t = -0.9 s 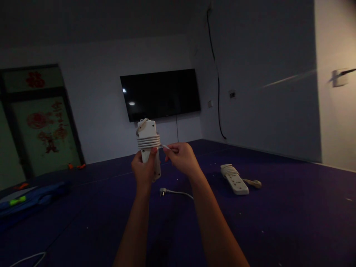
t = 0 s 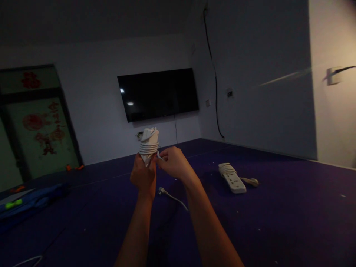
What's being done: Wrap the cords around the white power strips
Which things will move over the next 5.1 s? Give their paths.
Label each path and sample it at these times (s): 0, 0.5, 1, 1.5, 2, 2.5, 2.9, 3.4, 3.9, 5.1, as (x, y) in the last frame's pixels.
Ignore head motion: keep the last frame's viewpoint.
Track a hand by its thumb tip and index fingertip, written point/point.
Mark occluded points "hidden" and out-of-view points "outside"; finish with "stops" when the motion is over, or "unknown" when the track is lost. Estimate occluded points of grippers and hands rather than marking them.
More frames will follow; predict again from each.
white power strip with blue sockets: (149, 148) (149, 148) (157, 146) (167, 143) (158, 153) (157, 151) (149, 151) (148, 150) (147, 151) (149, 148)
left hand: (152, 156)/(139, 153) (152, 155)/(141, 152) (153, 157)/(149, 151) (159, 151)/(152, 143) (159, 148)/(161, 150) (157, 148)/(157, 148) (147, 147)/(150, 153) (148, 148)/(150, 152) (150, 151)/(145, 153) (145, 152)/(140, 143)
right hand: (155, 161)/(163, 167) (158, 161)/(161, 168) (147, 153)/(162, 161) (166, 140)/(171, 152) (160, 151)/(165, 159) (160, 148)/(165, 159) (166, 152)/(167, 157) (163, 149)/(165, 154) (164, 155)/(162, 160) (156, 156)/(155, 158)

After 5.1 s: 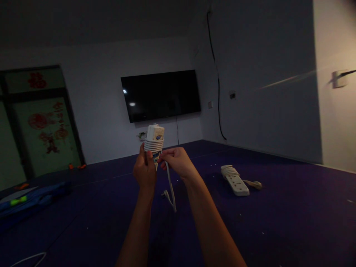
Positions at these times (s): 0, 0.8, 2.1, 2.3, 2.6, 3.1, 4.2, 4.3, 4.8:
white power strip with blue sockets: (153, 148) (159, 145) (153, 146) (153, 145) (153, 146) (159, 146) (162, 150) (162, 149) (151, 149)
right hand: (160, 156)/(159, 158) (159, 152)/(160, 152) (158, 155)/(154, 152) (155, 156)/(152, 155) (153, 154)/(152, 155) (154, 152)/(158, 158) (163, 153)/(166, 158) (162, 153)/(165, 156) (169, 158)/(170, 162)

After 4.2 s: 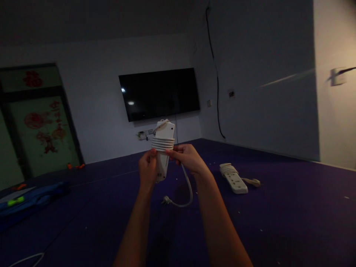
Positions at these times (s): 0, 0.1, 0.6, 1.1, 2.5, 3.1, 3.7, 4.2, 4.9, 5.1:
white power strip with blue sockets: (162, 148) (162, 148) (151, 147) (147, 146) (163, 145) (158, 145) (152, 144) (147, 145) stops
left hand: (154, 148)/(160, 155) (153, 148)/(159, 155) (144, 149)/(148, 151) (143, 150)/(145, 154) (157, 149)/(159, 152) (158, 150)/(157, 155) (155, 149)/(151, 153) (151, 150)/(146, 154) stops
right hand: (163, 151)/(167, 156) (163, 151)/(165, 155) (169, 156)/(171, 161) (158, 160)/(161, 168) (159, 151)/(166, 160) (160, 151)/(166, 158) (161, 152)/(163, 157) (164, 152)/(164, 155) (156, 151)/(157, 154) (149, 152)/(155, 158)

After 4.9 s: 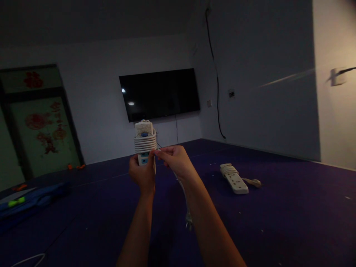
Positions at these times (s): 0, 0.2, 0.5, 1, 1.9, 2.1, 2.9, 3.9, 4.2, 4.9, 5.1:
white power strip with blue sockets: (146, 146) (147, 146) (150, 146) (157, 145) (156, 146) (158, 145) (153, 147) (141, 144) (142, 143) (148, 142) (149, 141)
left hand: (152, 151)/(143, 157) (152, 153)/(143, 157) (155, 154)/(144, 156) (150, 149)/(150, 154) (147, 150)/(150, 151) (150, 147)/(151, 150) (144, 148)/(157, 150) (135, 148)/(145, 149) (134, 147)/(148, 147) (151, 149)/(145, 146) (154, 150)/(146, 145)
right hand: (155, 151)/(156, 155) (148, 153)/(154, 159) (152, 152)/(158, 157) (158, 149)/(162, 152) (157, 149)/(162, 153) (158, 147)/(163, 152) (153, 150)/(158, 152) (161, 147)/(157, 151) (159, 146)/(157, 154) (156, 152)/(159, 164) (153, 149)/(159, 164)

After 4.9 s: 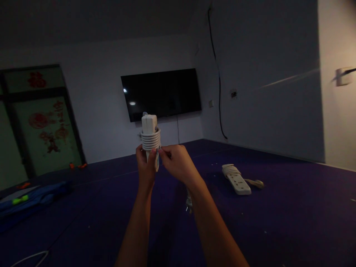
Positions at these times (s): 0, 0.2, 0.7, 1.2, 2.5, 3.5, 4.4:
white power strip with blue sockets: (151, 142) (152, 141) (160, 139) (164, 146) (159, 143) (159, 144) (165, 144)
left hand: (154, 149)/(148, 145) (156, 150)/(148, 145) (164, 154)/(151, 144) (153, 144)/(163, 151) (162, 151)/(155, 149) (157, 157)/(145, 146) (147, 145)/(153, 153)
right hand: (159, 151)/(162, 164) (156, 148)/(162, 164) (154, 148)/(164, 159) (166, 149)/(172, 160) (165, 152)/(174, 164) (150, 158)/(159, 165) (160, 152)/(167, 160)

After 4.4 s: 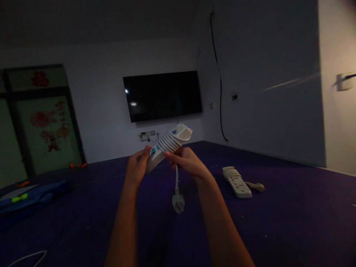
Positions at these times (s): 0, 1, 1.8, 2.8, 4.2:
white power strip with blue sockets: (167, 145) (167, 150) (158, 145) (142, 141) (160, 139)
left hand: (150, 146)/(155, 154) (157, 146)/(154, 165) (157, 149)/(156, 154) (147, 149)/(144, 153) (161, 154)/(160, 146)
right hand: (162, 153)/(169, 161) (169, 161)/(170, 164) (162, 154)/(173, 163) (155, 160)/(145, 162) (163, 149)/(160, 141)

